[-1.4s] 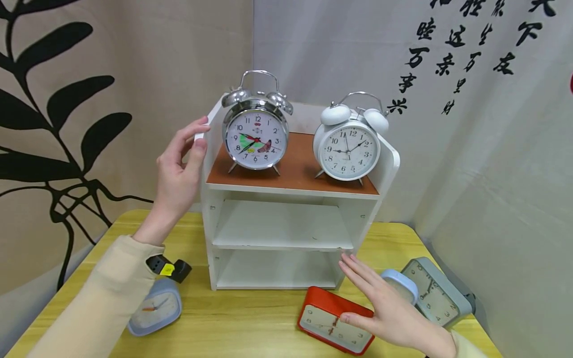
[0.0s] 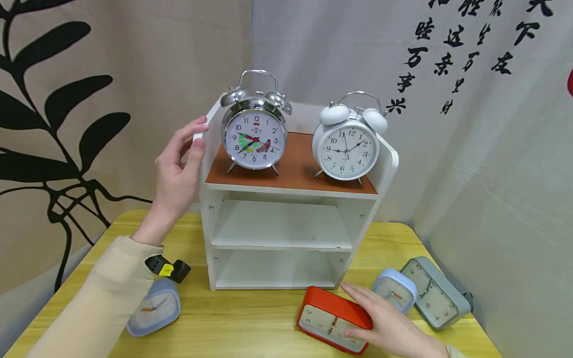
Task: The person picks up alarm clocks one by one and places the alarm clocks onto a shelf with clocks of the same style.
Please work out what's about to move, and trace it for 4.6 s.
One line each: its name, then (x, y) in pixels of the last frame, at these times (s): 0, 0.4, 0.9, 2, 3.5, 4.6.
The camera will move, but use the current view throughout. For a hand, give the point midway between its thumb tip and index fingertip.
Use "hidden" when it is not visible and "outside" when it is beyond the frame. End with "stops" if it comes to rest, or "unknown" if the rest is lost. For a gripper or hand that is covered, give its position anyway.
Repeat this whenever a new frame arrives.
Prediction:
red rectangular alarm clock: (336, 321) (336, 321) (336, 320) (329, 316) (283, 258) (268, 229)
right hand: (335, 306) (336, 310) (336, 310) (328, 311) (290, 258) (271, 228)

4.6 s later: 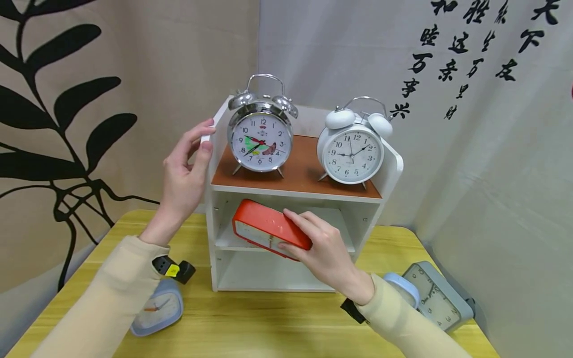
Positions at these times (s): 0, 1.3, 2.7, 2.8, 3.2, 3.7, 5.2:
red rectangular alarm clock: (273, 231) (259, 222) (261, 221) (261, 222) (260, 220) (257, 219) (254, 218)
right hand: (275, 230) (257, 220) (265, 217) (266, 216) (264, 213) (263, 213) (255, 225)

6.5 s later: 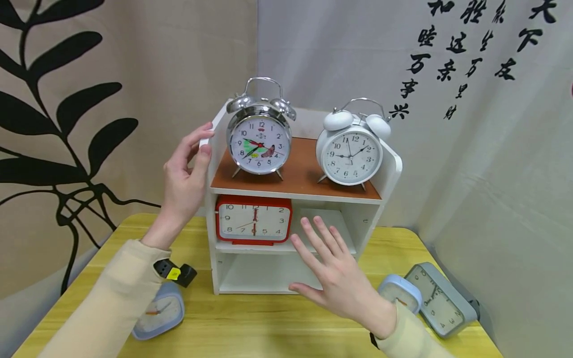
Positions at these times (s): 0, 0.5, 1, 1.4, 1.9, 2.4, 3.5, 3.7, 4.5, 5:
grey rectangular alarm clock: (441, 299) (441, 299) (441, 299) (441, 299) (441, 299) (441, 299) (441, 299) (441, 299) (436, 299) (432, 293)
right hand: (285, 261) (316, 261) (352, 257) (372, 257) (391, 258) (401, 263) (425, 275) stops

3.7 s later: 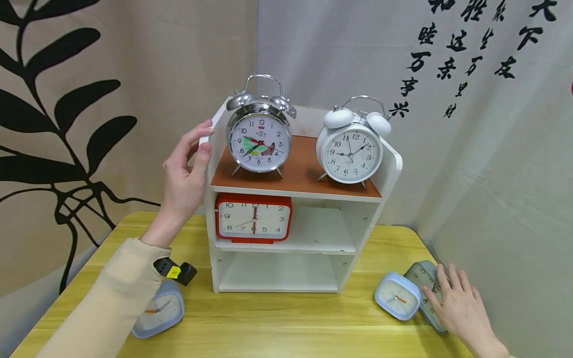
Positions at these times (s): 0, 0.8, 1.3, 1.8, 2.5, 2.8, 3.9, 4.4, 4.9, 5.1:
grey rectangular alarm clock: (438, 297) (436, 297) (432, 291) (430, 274) (423, 268) (416, 270) (365, 272) (344, 259) (328, 248) (325, 245)
right hand: (424, 275) (428, 279) (425, 276) (430, 263) (426, 258) (418, 261) (370, 267) (350, 257) (336, 248) (331, 246)

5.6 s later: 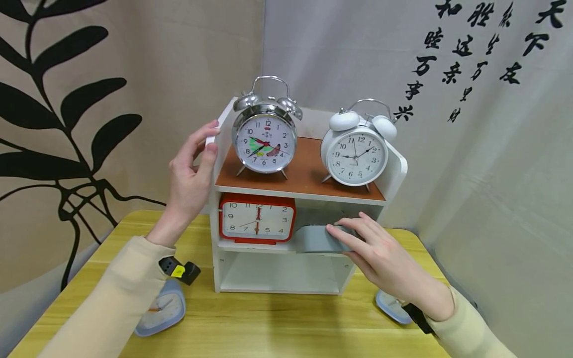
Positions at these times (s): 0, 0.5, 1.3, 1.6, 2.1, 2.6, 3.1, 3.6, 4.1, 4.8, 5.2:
grey rectangular alarm clock: (331, 240) (330, 237) (330, 233) (330, 231) (329, 230) (331, 230) (331, 229) (332, 227) stops
right hand: (330, 240) (324, 237) (327, 228) (329, 228) (317, 228) (318, 226) (320, 226) (320, 225) (318, 222) (316, 217) (317, 217)

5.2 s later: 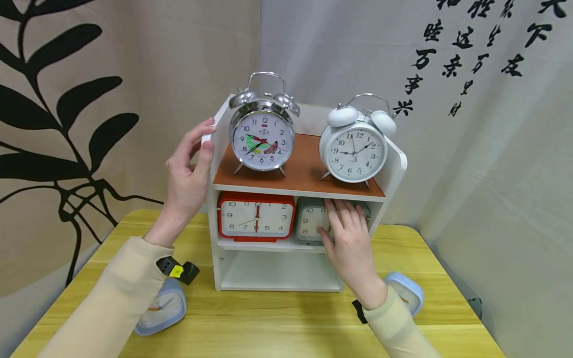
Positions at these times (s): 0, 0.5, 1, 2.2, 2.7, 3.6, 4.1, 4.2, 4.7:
right hand: (316, 214) (315, 214) (315, 215) (344, 244) (372, 254) (390, 276) (392, 281) stops

